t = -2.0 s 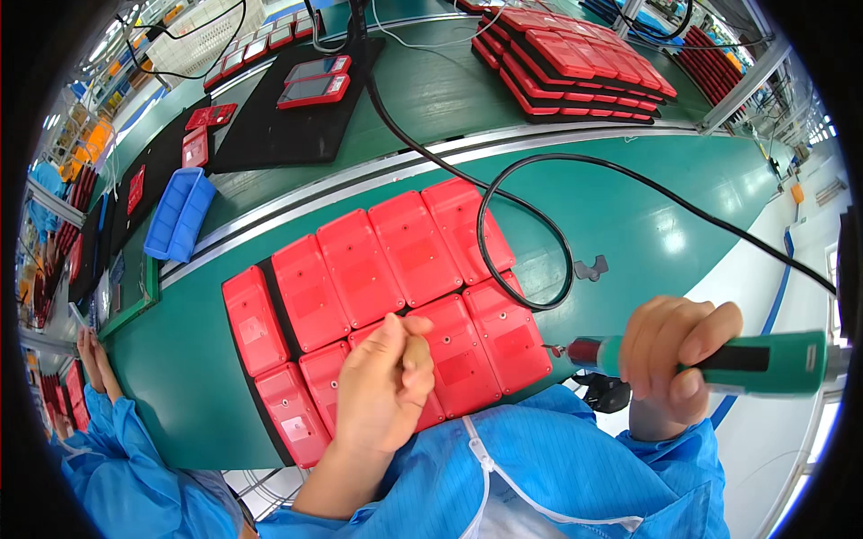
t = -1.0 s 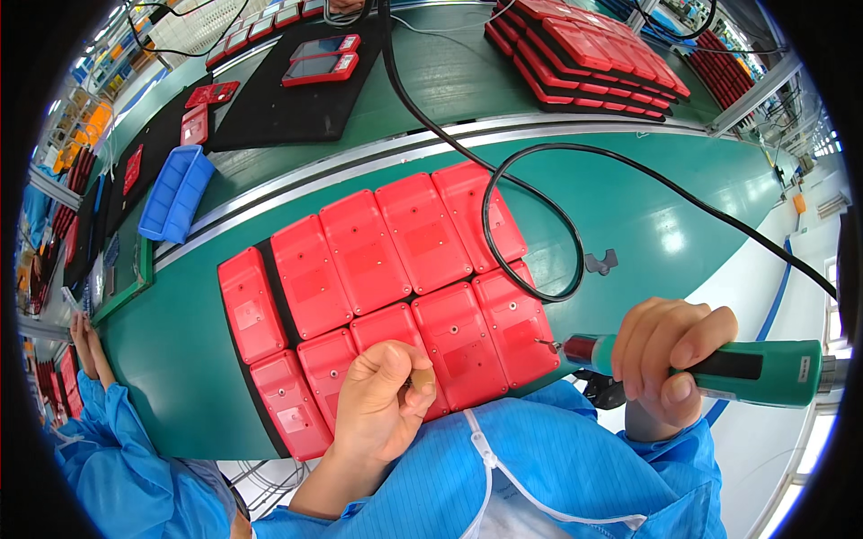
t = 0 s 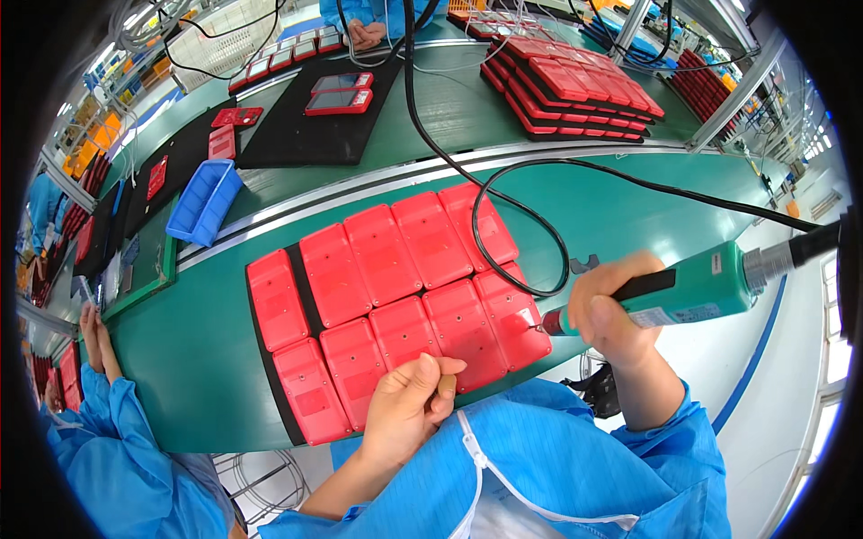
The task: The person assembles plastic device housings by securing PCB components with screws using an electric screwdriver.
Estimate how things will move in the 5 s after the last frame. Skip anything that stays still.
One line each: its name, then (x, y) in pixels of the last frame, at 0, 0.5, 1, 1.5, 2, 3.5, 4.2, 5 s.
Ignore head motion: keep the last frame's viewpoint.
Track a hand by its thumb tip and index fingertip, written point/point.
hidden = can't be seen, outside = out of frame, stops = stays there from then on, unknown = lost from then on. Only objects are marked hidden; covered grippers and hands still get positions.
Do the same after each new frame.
green electric screwdriver: (661, 295) (671, 377) (652, 378) (688, 384) (644, 355) (619, 346) (673, 358) (595, 405)
handful of small screws: hidden (444, 391) (452, 390) (455, 395) (451, 446) (482, 417) (433, 412) (418, 392)
left hand: (422, 355)/(460, 365) (437, 345)/(459, 352) (446, 345)/(472, 367) (453, 358)/(487, 363) (456, 408)/(480, 421) (481, 383)/(506, 381) (419, 365)/(455, 375) (398, 344)/(436, 365)
right hand: (594, 303)/(606, 292) (691, 403)/(695, 360) (669, 414)/(673, 368) (667, 428)/(680, 380) (616, 374)/(637, 333) (509, 364)/(525, 360) (665, 370)/(664, 334) (622, 453)/(633, 398)

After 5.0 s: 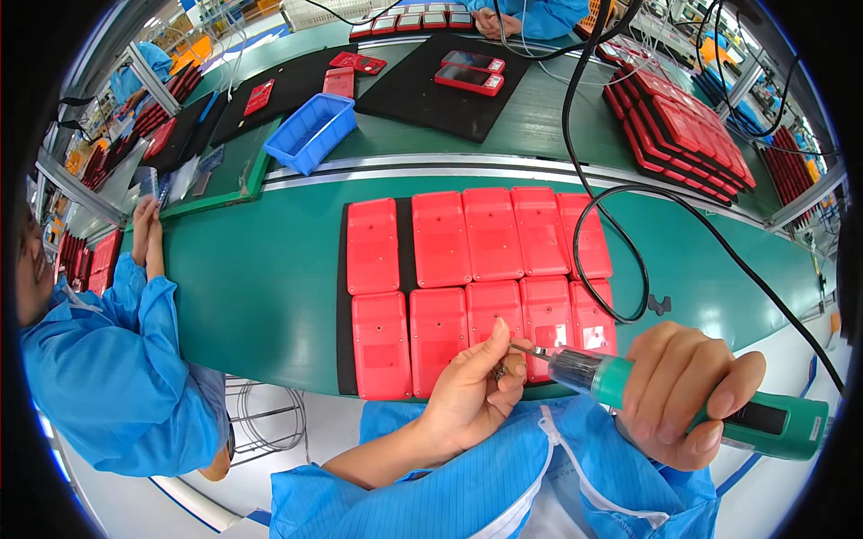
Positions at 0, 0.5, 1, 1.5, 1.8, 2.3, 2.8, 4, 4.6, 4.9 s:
green electric screwdriver: (694, 403) (693, 401) (645, 367) (628, 344) (623, 346) (615, 355) (625, 380) (616, 417) (551, 388) (527, 392)
handful of small screws: (498, 372) (512, 396) (489, 438) (486, 436) (485, 435) (484, 435) hidden hidden hidden (419, 443)
left hand: (492, 321)/(524, 351) (517, 348)/(545, 376) (502, 405)/(525, 401) (502, 403)/(523, 399) (494, 398)/(517, 409) (496, 404)/(519, 408) (491, 416)/(489, 432) (484, 410)/(468, 404) (391, 406)/(407, 397) (417, 417)/(442, 405)
right hand: (709, 444)/(720, 404) (703, 446)/(720, 402) (599, 389)/(628, 350) (585, 359)/(597, 339) (579, 365)/(607, 323) (553, 376)/(583, 348) (532, 378)/(558, 365) (600, 475)/(626, 419) (533, 418)/(559, 372) (493, 422)/(518, 382)

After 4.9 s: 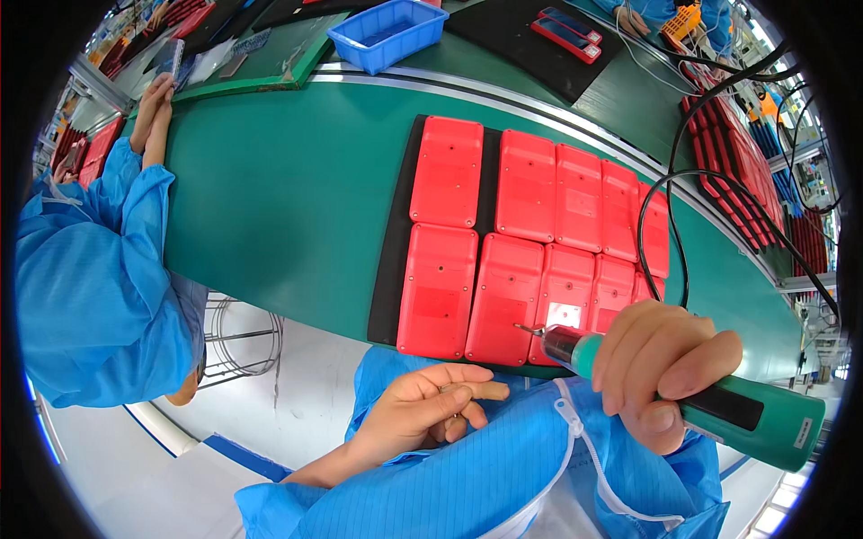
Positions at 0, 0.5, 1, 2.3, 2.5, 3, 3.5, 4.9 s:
green electric screwdriver: (688, 391) (677, 387) (666, 377) (705, 466) (701, 467) (673, 476) (648, 442) (518, 397)
handful of small screws: (457, 416) (469, 409) (471, 409) (462, 387) (465, 388) (469, 397) (463, 397) (445, 390)
left hand: (463, 386)/(489, 375) (478, 379)/(502, 366) (482, 374)/(509, 369) (447, 333)/(500, 356) (451, 336)/(504, 363) (460, 347)/(504, 373) (453, 348)/(502, 374) (434, 336)/(485, 366)
right hand: (639, 419)/(678, 378) (621, 421)/(668, 374) (622, 403)/(657, 359) (714, 518)/(741, 455) (703, 518)/(727, 457) (662, 538)/(690, 477) (652, 509)/(674, 442) (476, 441)/(503, 397)

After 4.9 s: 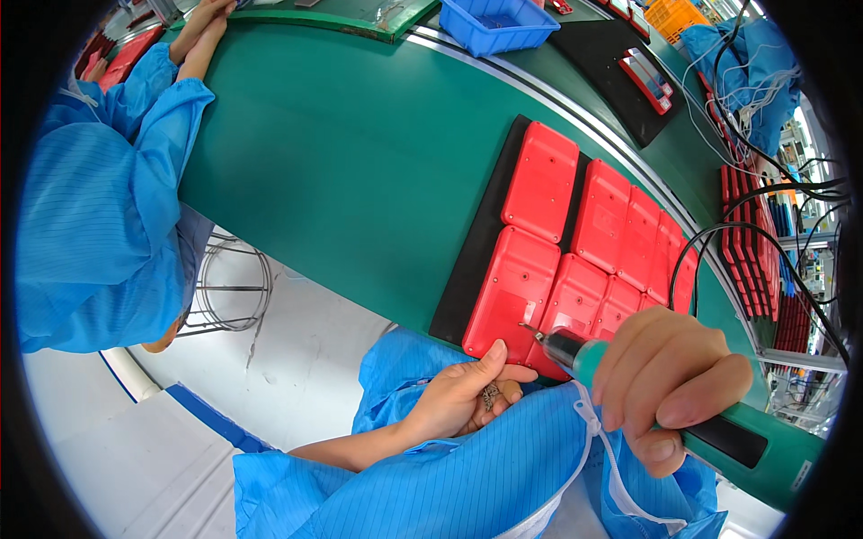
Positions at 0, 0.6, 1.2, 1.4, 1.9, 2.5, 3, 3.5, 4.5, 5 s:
green electric screwdriver: (681, 411) (689, 383) (746, 402) (748, 388) (762, 320) (753, 342) (780, 388) (783, 375) (778, 339) (777, 340)
handful of small screws: (489, 395) (489, 395) (481, 390) (482, 391) (451, 406) hidden hidden hidden hidden hidden
left hand: (491, 339)/(530, 376) (498, 342)/(531, 376) (484, 340)/(514, 373) (484, 341)/(513, 373) (464, 356)/(489, 393) (465, 362)/(471, 351) (467, 372)/(471, 353) (466, 347)/(490, 375) unknown
right hand: (630, 449)/(673, 411) (606, 397)/(649, 362) (755, 421)/(776, 368) (758, 407)/(776, 362) (825, 319)/(815, 217) (820, 355)/(803, 221) unknown

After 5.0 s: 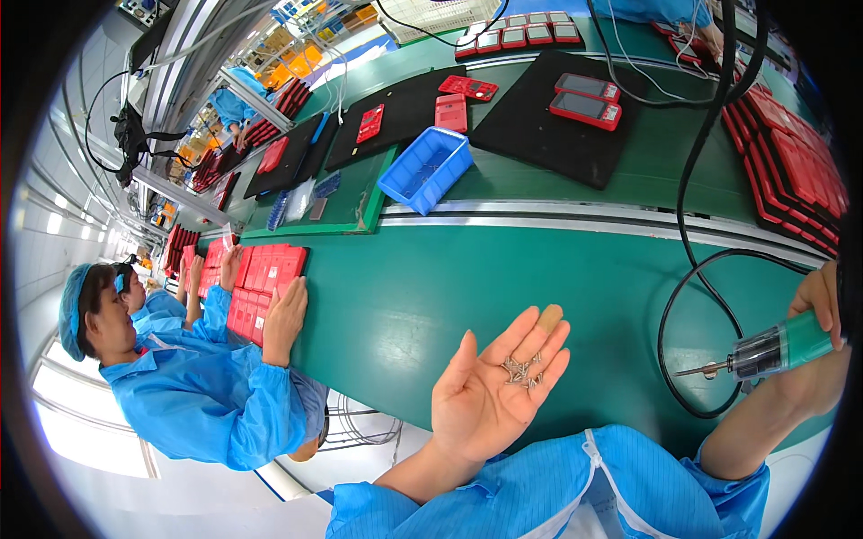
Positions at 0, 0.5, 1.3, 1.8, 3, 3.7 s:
green electric screwdriver: (806, 340) (808, 340) (842, 279) (821, 312) (776, 311) (778, 329)
handful of small screws: hidden (521, 371) (548, 287) hidden hidden hidden

